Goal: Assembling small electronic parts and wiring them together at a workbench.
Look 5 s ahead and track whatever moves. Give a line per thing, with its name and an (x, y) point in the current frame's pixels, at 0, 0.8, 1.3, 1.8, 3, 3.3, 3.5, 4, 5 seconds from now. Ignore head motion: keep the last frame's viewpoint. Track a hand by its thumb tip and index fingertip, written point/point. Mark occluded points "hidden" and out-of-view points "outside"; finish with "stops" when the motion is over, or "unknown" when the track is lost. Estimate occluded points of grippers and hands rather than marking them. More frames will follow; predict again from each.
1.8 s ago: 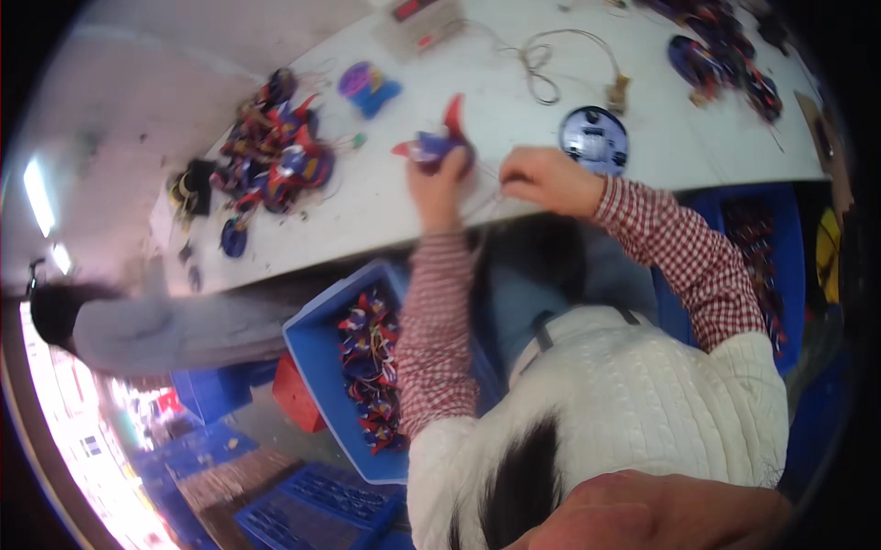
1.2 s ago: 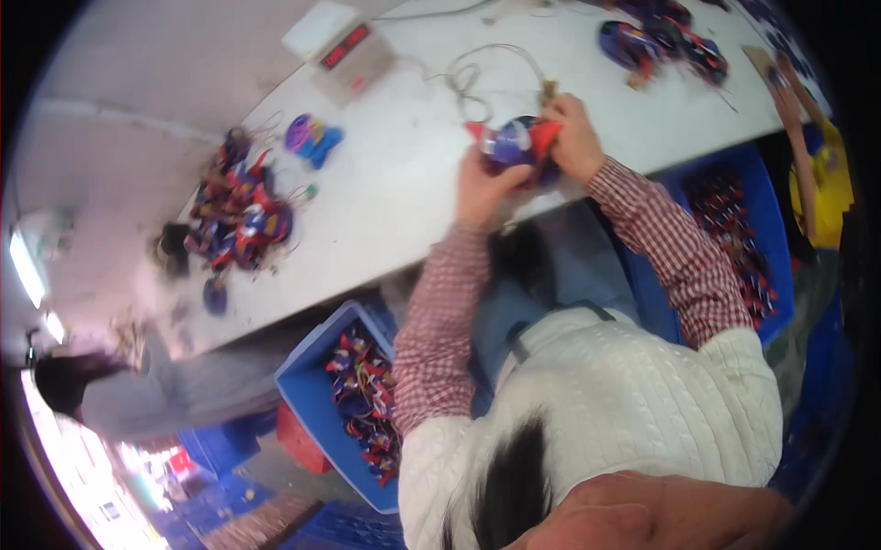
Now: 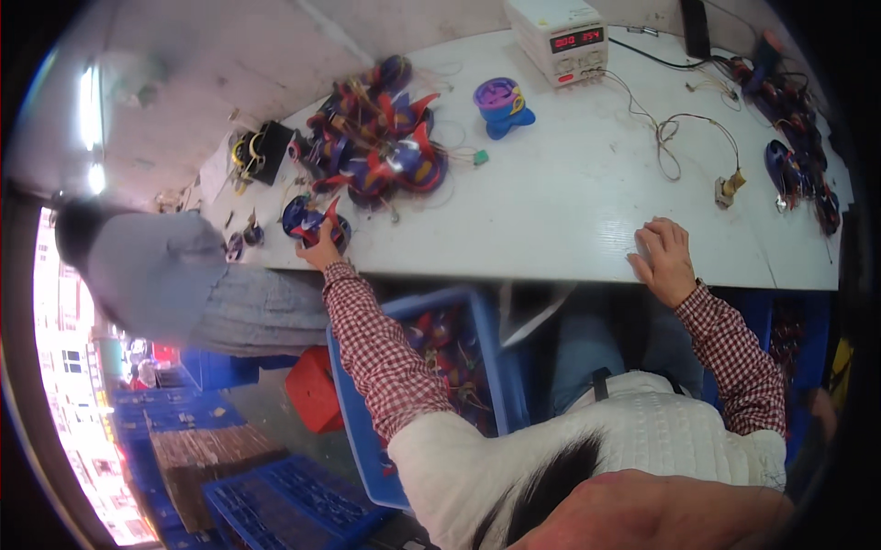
purple toy head with red horns: (317, 224) (332, 214) stops
round blue toy base: (330, 234) (456, 218) (456, 218) (456, 218) hidden hidden hidden hidden hidden
purple toy head with red horns: (787, 173) (787, 173) (772, 181) (765, 239) (526, 185) (514, 181) (523, 188) stops
round blue toy base: (779, 165) (779, 165) (763, 174) (763, 222) (690, 223) (690, 219) (682, 219) stops
wooden test plug with leads: (728, 188) (728, 188) (728, 188) (728, 188) (728, 188) (728, 188) (728, 188) (728, 172) (693, 218)
left hand: (324, 219)/(299, 242) (470, 259)/(461, 240) (749, 277)/(760, 244) (758, 281)/(760, 209) (554, 196)/(497, 181) (533, 195)/(492, 183) (531, 212)/(498, 203) (653, 200)/(635, 186) (650, 206)/(645, 198)
right hand: (636, 257)/(641, 232) (764, 199)/(780, 189) (769, 201)/(774, 163) (757, 270)/(757, 239) (705, 226)/(704, 228) (704, 219)/(705, 222) (698, 215)/(698, 218) (715, 171)/(716, 162) (687, 223)/(686, 208)

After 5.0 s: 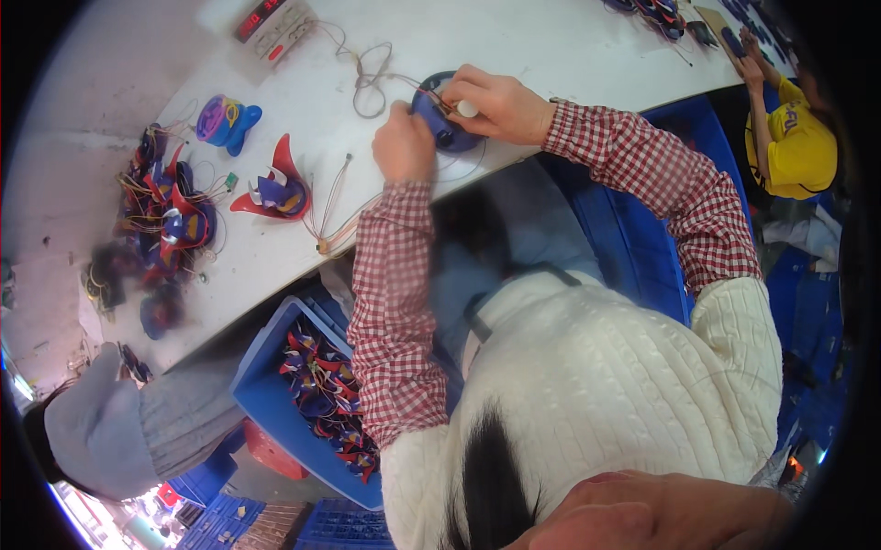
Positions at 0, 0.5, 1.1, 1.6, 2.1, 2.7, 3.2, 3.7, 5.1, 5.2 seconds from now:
wire harness with small circuit boards: (337, 231) (337, 231) (381, 194) (359, 220) (360, 225) (372, 205) (359, 198) (351, 212) (346, 204) (345, 202)
left hand: (415, 119)/(409, 114) (417, 121)/(412, 114) (392, 234)/(387, 229) (402, 223)/(404, 210) (396, 224)/(399, 214) (333, 245)/(319, 236) (317, 238)/(310, 238) (324, 234)/(315, 236) (318, 229)/(310, 229) (319, 230)/(310, 229)
right hand: (460, 113)/(448, 99) (449, 115)/(448, 99) (441, 177)/(425, 167) (407, 199)/(409, 187) (402, 214)/(407, 210) (423, 283)/(405, 272) (351, 262)/(339, 241) (358, 266)/(360, 262) (408, 261)/(398, 266) (409, 263)/(399, 268)

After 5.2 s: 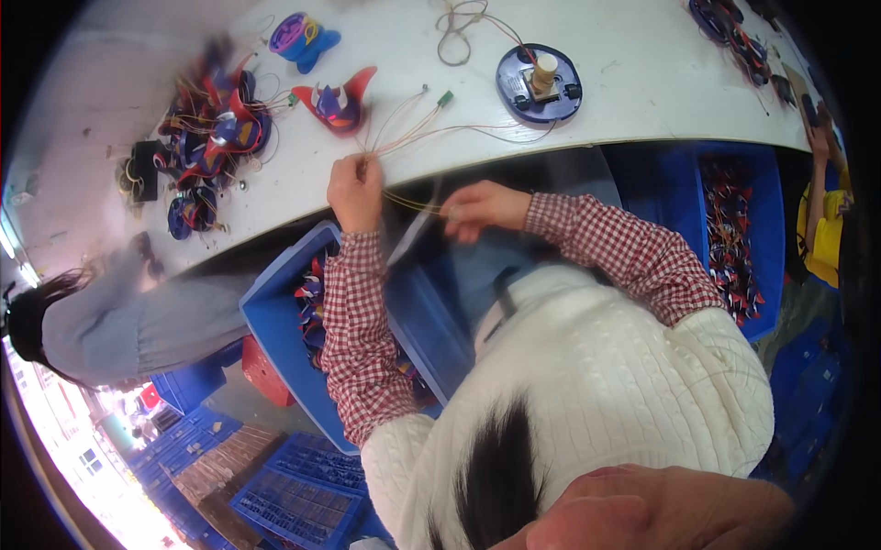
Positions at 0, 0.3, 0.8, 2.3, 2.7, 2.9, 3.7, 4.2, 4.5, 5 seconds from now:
wooden test plug with leads: (542, 76) (542, 76) (542, 76) (542, 76) (542, 76) (542, 76) (570, 45) (566, 19) (573, 27) (573, 27)
wire harness with small circuit boards: (406, 140) (409, 140) (389, 153) (423, 143) (415, 141) (445, 139) (421, 147) (421, 147) (383, 142) (418, 109)
left hand: (373, 160)/(364, 157) (379, 163)/(366, 159) (446, 113)/(440, 95) (454, 162)/(451, 154) (448, 152)/(445, 144) (441, 140)/(425, 125) (555, 104)/(497, 51) (359, 112)/(306, 102) (369, 101)/(332, 84) (339, 112)/(322, 92)
right hand: (454, 214)/(443, 217) (457, 215)/(447, 218) (459, 213)/(450, 215) (475, 163)/(471, 156) (475, 162)/(471, 149) (527, 155)/(525, 130) (561, 48)/(566, 34) (521, 28)/(517, 8) (374, 169)/(375, 150) (419, 118)/(420, 107)

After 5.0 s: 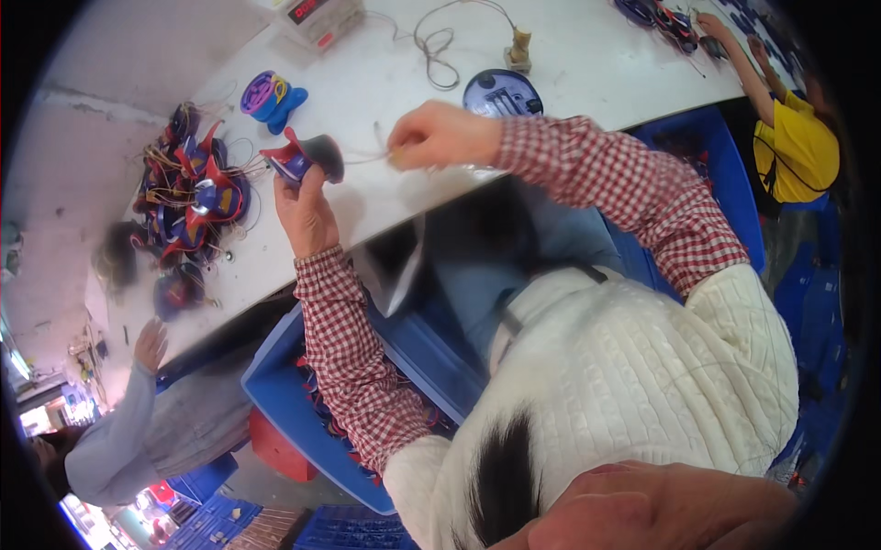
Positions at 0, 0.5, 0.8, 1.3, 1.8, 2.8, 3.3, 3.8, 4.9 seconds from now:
purple toy head with red horns: (303, 159) (484, 96) (497, 92) (234, 226) (171, 299) (181, 288) stops
round blue toy base: (502, 99) (505, 115) (505, 119) (277, 227) (189, 300) (183, 294) stops
round blue toy base: hidden hidden hidden hidden hidden (619, 8) (610, 38) (609, 61) (608, 47)
wire harness with small circuit boards: (392, 157) (507, 163) (513, 160) (345, 265) (218, 305) hidden hidden hidden hidden
left hand: (320, 170)/(298, 155) (496, 124)/(458, 95) (508, 118)/(473, 93) (267, 244)/(240, 227) (171, 300)/(167, 293) (326, 270)/(314, 259) (573, 109)/(570, 87) (595, 22)/outside outside
right hand: (399, 163)/(395, 153) (511, 96)/(503, 87) (520, 91)/(505, 68) (427, 151)/(406, 133) (490, 158)/(490, 146) (623, 30)/(621, 21) (605, 50)/(606, 48) (619, 74)/(619, 61) (628, 45)/(628, 34)

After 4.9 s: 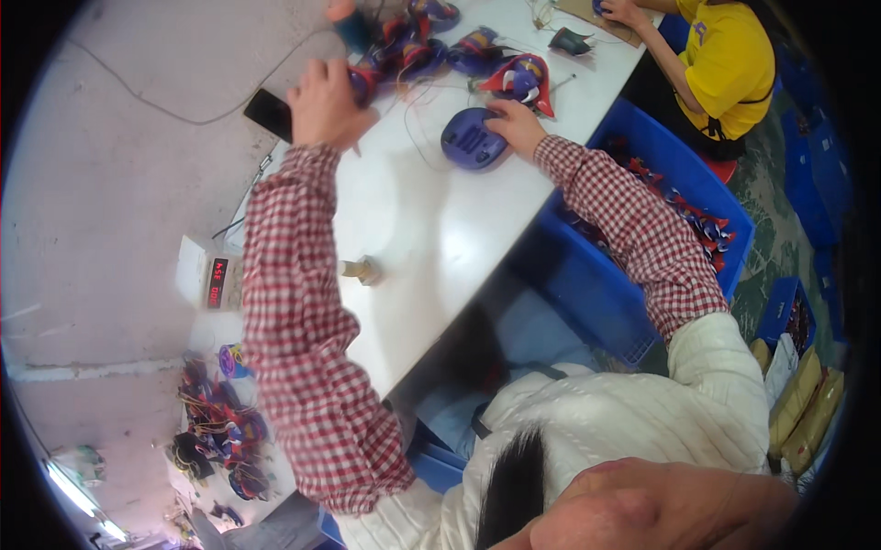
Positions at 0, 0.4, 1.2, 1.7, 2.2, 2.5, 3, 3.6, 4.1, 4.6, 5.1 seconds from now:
purple toy head with red horns: (355, 85) (276, 162) (286, 430) (297, 398) (305, 380) (304, 385) (308, 392) stops
round blue toy base: (475, 139) (479, 122) (451, 297) (394, 336) (396, 319) (393, 315) (392, 327) (384, 326) (382, 324) (389, 331) (385, 332)
wooden test plug with leads: (362, 269) (362, 269) (362, 269) (362, 269) (362, 269) (362, 269) (368, 271) (380, 330) (388, 335) (381, 330) (376, 339)
wire harness with small circuit boards: (410, 94) (380, 149) (379, 421) (362, 440) (356, 424) stops
left hand: (362, 107)/(350, 67) (274, 193)/(268, 116) (291, 423)/(279, 386) (309, 391)/(304, 377) (314, 382)/(312, 359) (318, 392)/(321, 365) (365, 341)/(349, 328) (370, 341)/(359, 328) (372, 340)/(361, 327) (374, 342)/(356, 331) (414, 434)/(400, 431)
right hand: (492, 123)/(489, 103) (496, 116)/(492, 105) (481, 293)/(455, 268) (415, 331)/(399, 308) (393, 295)/(380, 281) (389, 287)/(379, 272) (361, 266)/(354, 234) (388, 326)/(374, 318) (394, 330)/(376, 331) (386, 334)/(378, 322) (390, 413)/(370, 404)

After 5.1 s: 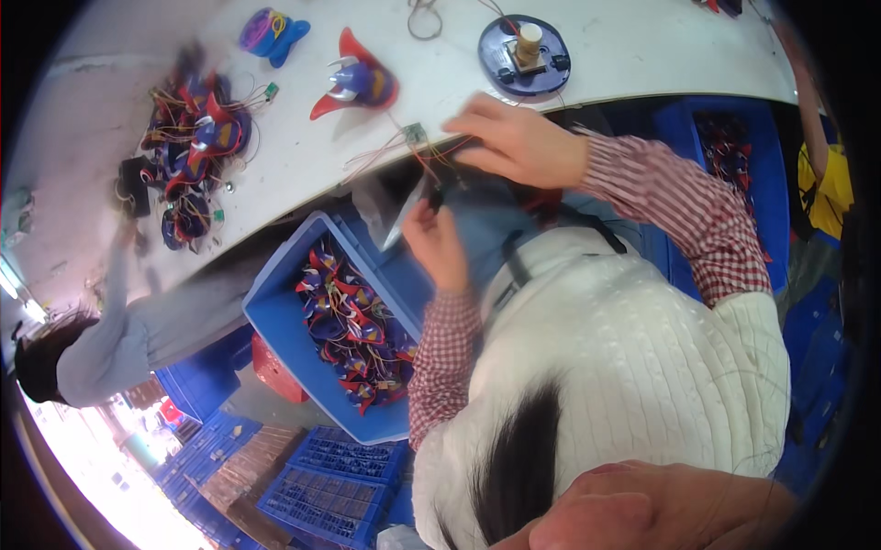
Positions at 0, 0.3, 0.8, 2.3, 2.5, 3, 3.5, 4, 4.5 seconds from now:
wire harness with small circuit boards: (416, 137) (416, 145) (415, 143) (442, 132) (444, 129) (449, 124) (451, 125) (452, 124) (444, 116)
left hand: (447, 209)/(429, 199) (401, 204)/(378, 199) (363, 188)/(330, 177) (439, 183)/(455, 167) (446, 184)/(463, 168) (423, 120)/(412, 102) (426, 101)/(424, 101) (424, 101)/(421, 99) (456, 203)/(453, 196)
right hand: (473, 148)/(455, 123) (421, 131)/(418, 118) (420, 131)/(414, 110) (471, 199)/(461, 189) (475, 200)/(468, 195) (485, 198)/(478, 196) (486, 192)/(483, 192) stops

